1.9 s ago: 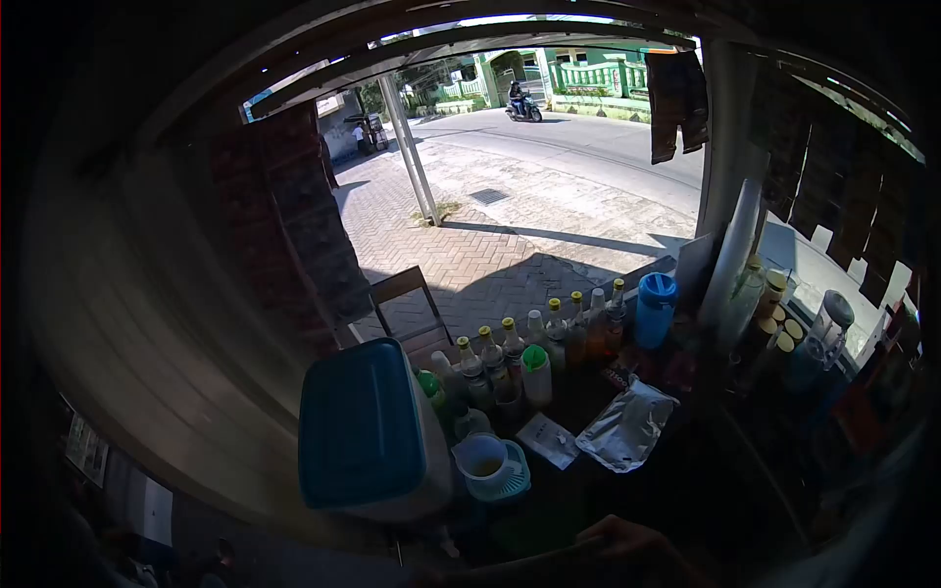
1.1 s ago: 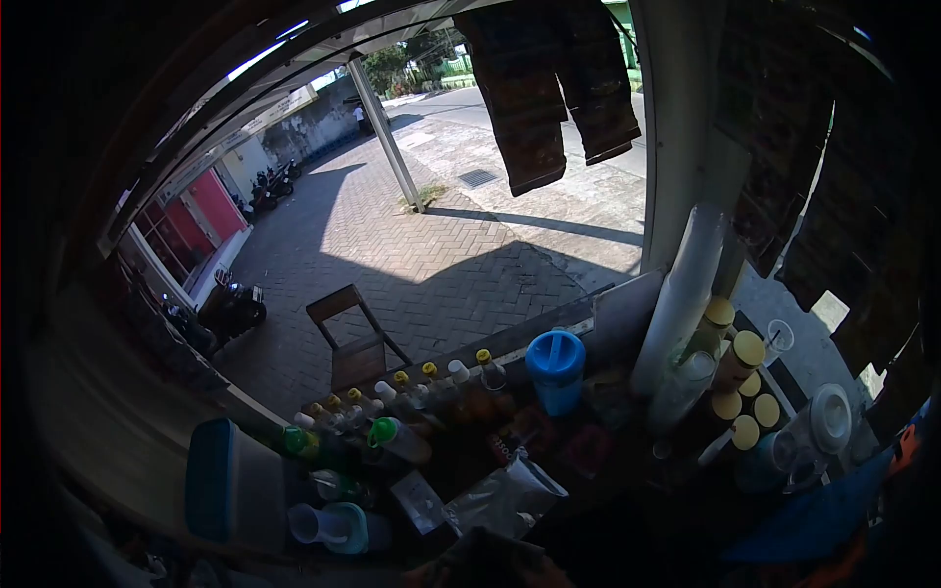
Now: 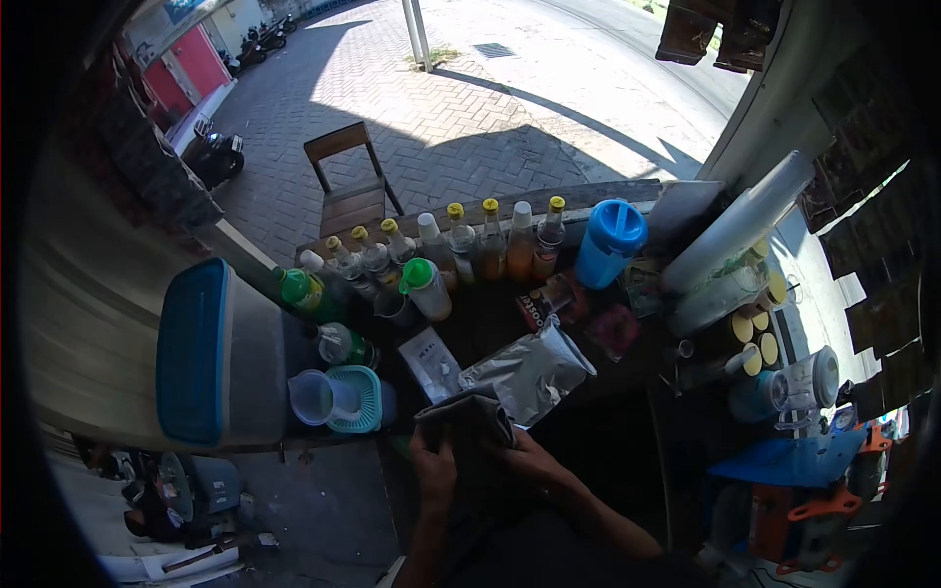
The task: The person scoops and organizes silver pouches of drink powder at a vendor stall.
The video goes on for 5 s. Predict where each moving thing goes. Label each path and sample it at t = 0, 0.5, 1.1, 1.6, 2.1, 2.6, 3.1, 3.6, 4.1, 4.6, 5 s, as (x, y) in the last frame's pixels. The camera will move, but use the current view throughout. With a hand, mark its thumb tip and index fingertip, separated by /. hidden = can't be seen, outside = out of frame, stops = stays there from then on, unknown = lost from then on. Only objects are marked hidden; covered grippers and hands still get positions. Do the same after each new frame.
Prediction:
silver foil pouch: (529, 375) (527, 375) (542, 373) (537, 367) (517, 387) (530, 384) (506, 368) (507, 358) (515, 353) (509, 359) (512, 352)
grey cleaning cloth: (465, 422) (529, 374) (513, 383) (498, 382) (542, 330) (592, 379) (528, 298) (499, 375) (522, 405) (520, 393) (528, 384)
left hand: (455, 422)/(449, 412) (503, 415)/(487, 390) (499, 422)/(482, 400) (506, 424)/(481, 397) (492, 401)/(477, 383) (481, 384)/(479, 386) (473, 403)/(473, 412) (482, 419)/(483, 429) (499, 340)/(501, 318) (503, 318)/(497, 325) (502, 320)/(497, 324)
right hand: (481, 446)/(476, 430) (532, 385)/(535, 361) (503, 381)/(495, 359) (490, 384)/(486, 364) (540, 334)/(543, 310) (575, 374)/(587, 364) (530, 324)/(530, 296) (484, 376)/(468, 358) (491, 400)/(480, 381) (483, 388)/(474, 379) (491, 382)/(483, 371)

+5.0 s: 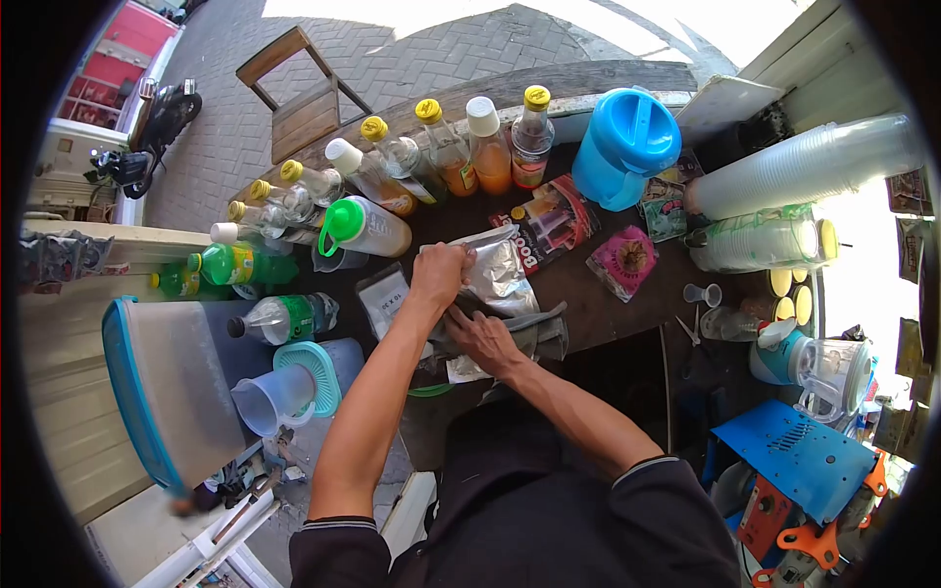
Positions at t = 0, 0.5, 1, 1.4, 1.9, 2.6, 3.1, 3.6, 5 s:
silver foil pouch: (493, 288) (495, 291) (492, 307) (485, 305) (485, 310) (486, 307) (485, 303) (482, 275) (565, 300)
grey cleaning cloth: (512, 335) (514, 341) (527, 378) (528, 327) (539, 387) (557, 362) (606, 361) (612, 388) (663, 409)
left hand: (473, 256)/(468, 259) (474, 260)/(470, 257) (466, 265)/(470, 256) (469, 262)/(468, 255) (464, 277)/(466, 250) (459, 369)/(454, 333) (477, 389)/(478, 368) (424, 322)/(433, 312) (622, 361)/(627, 330)
right hand: (465, 334)/(455, 321) (469, 343)/(451, 322) (532, 380)/(514, 349) (534, 329)/(523, 297) (549, 393)/(540, 366) (569, 375)/(552, 351) (595, 363)/(619, 349) (615, 387)/(628, 382) (667, 402)/(676, 391)

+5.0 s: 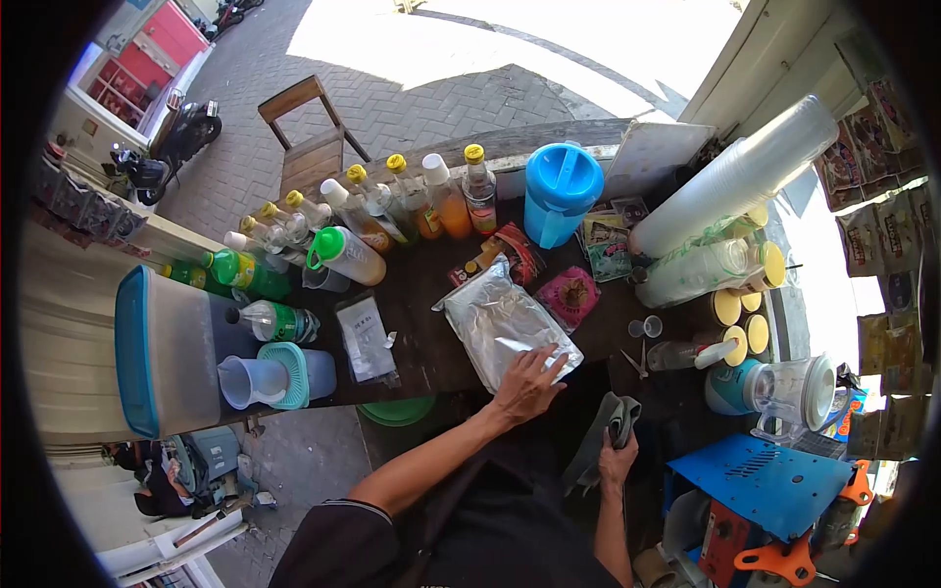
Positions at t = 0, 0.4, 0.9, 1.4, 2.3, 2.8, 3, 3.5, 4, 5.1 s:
silver foil pouch: (503, 323) (500, 339) (475, 331) (476, 332) (401, 336) (339, 376) (348, 332) (340, 335) (286, 308) (259, 286)
grey cleaning cloth: (606, 434) (571, 383) (481, 330) (517, 370) (460, 316) (459, 317) (343, 414) (465, 285) (419, 336) (419, 346)
left hand: (556, 381)/(558, 351) (475, 319)/(449, 287) (444, 321)/(433, 319) (477, 386)/(476, 384) (392, 325)/(389, 328) (313, 340)/(314, 354) (312, 310)/(320, 323) (306, 304)/(297, 306) (239, 277)/(234, 292) (208, 472)/(210, 366)
right hand: (609, 426)/(620, 417) (581, 385)/(573, 359) (486, 348)/(468, 329) (523, 381)/(523, 361) (472, 314)/(475, 298) (470, 330)/(473, 302) (377, 432)/(338, 409) (461, 319)/(463, 277) (446, 311)/(437, 300) (361, 382)/(353, 353)

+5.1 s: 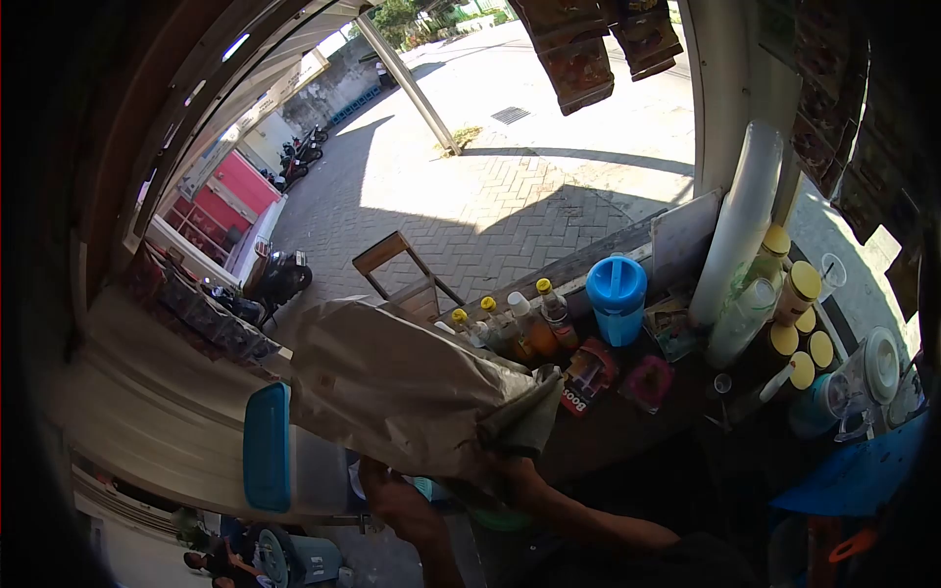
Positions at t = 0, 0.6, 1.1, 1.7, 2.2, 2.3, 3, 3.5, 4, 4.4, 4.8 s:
silver foil pouch: (404, 390) (407, 385) (387, 390) (408, 403) (446, 399) (447, 401) (472, 429) (428, 407) (438, 393) (484, 416) (426, 492)
grey cleaning cloth: (522, 426) (590, 410) (515, 434) hidden hidden hidden hidden hidden hidden hidden hidden
left hand: (356, 505)/(363, 443) (470, 482)/(466, 461) (451, 457)/(452, 442) (416, 452)/(423, 439) (444, 460)/(445, 446) (450, 464)/(447, 448) (466, 504)/(456, 470) (438, 484)/(429, 461) (470, 473)/(434, 454) (431, 466)/(438, 447) (451, 403)/(456, 387)
right hand: (480, 452)/(473, 438) (454, 427)/(452, 424) (479, 480)/(487, 456) unknown

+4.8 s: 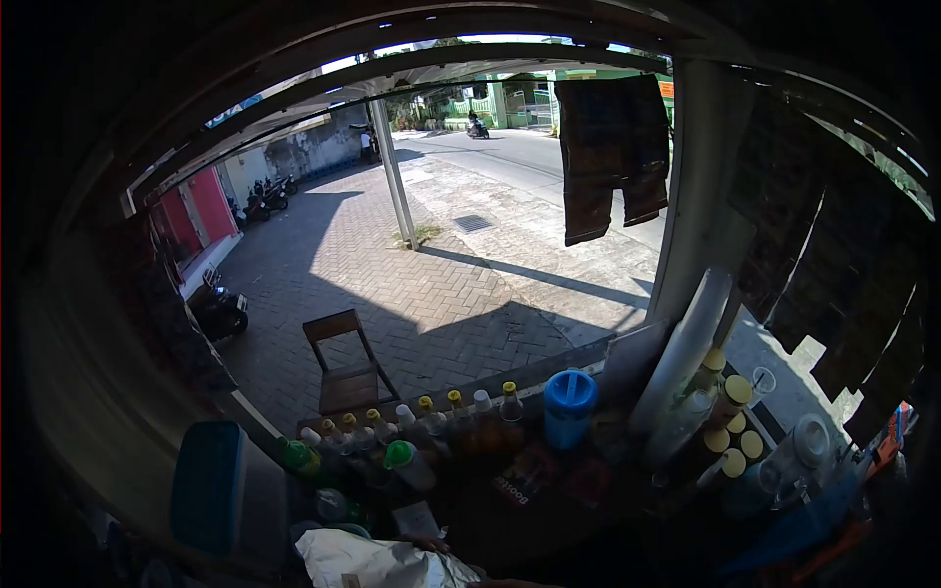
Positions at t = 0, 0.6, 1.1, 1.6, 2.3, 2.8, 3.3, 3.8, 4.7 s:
silver foil pouch: (382, 563) (365, 500) (427, 502) (480, 506) (431, 505) (304, 569) outside outside outside
grey cleaning cloth: hidden (532, 528) hidden hidden hidden hidden hidden hidden (521, 498)
left hand: (417, 481)/(418, 467) (380, 538)/(376, 531) (447, 548)/(419, 535) (504, 567)/(477, 547) (439, 548)/(431, 545) outside/(368, 579) outside/(338, 584) unknown
right hand: (549, 505)/(532, 512) (525, 516)/(522, 518) (473, 550)/(477, 527) (507, 542)/(519, 533) (446, 544)/(467, 531) outside/(391, 556) outside/(352, 586) outside outside

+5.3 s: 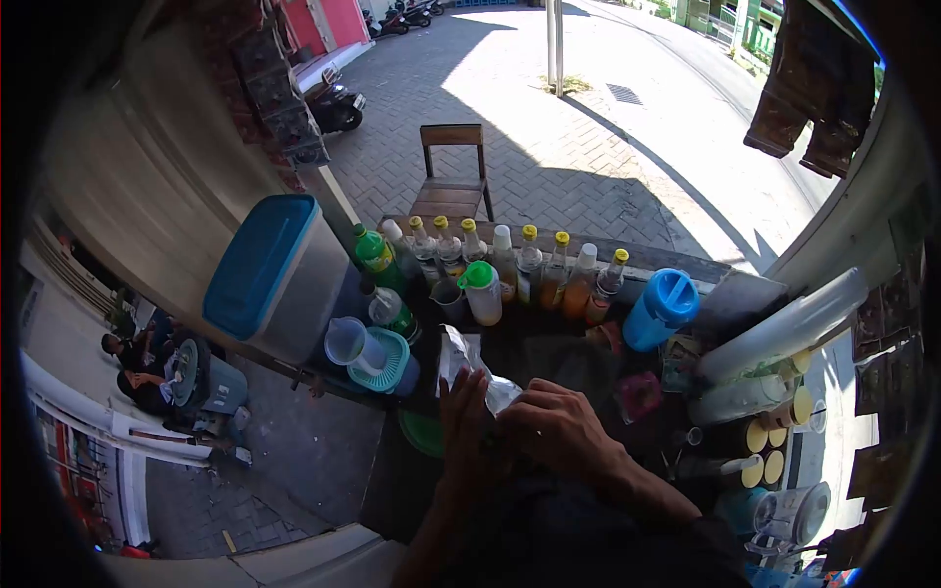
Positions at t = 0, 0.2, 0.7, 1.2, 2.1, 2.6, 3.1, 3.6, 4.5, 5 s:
silver foil pouch: (473, 370) (527, 353) (607, 351) (579, 450) (523, 364) (514, 379) (515, 377) (512, 376) (500, 371) (511, 374)
small rubber band: hidden hidden hidden hidden hidden hidden hidden (637, 396) (538, 387) (536, 388)
left hand: (518, 422)/(486, 381) (555, 399)/(554, 378) (603, 398)/(597, 401) (538, 497)/(549, 499) (509, 375)/(512, 385) (533, 393)/(534, 401) (533, 390)/(532, 401) (533, 391)/(533, 400) (528, 396)/(536, 393) (531, 392)/(542, 386)
right hand: (514, 434)/(502, 420) (547, 409)/(545, 397) (614, 396)/(621, 380) (561, 499)/(564, 501) (619, 417)/(647, 404) (629, 418)/(642, 407) (623, 421)/(622, 408) (617, 409)/(618, 397) (537, 393)/(538, 387) (543, 398)/(544, 390)

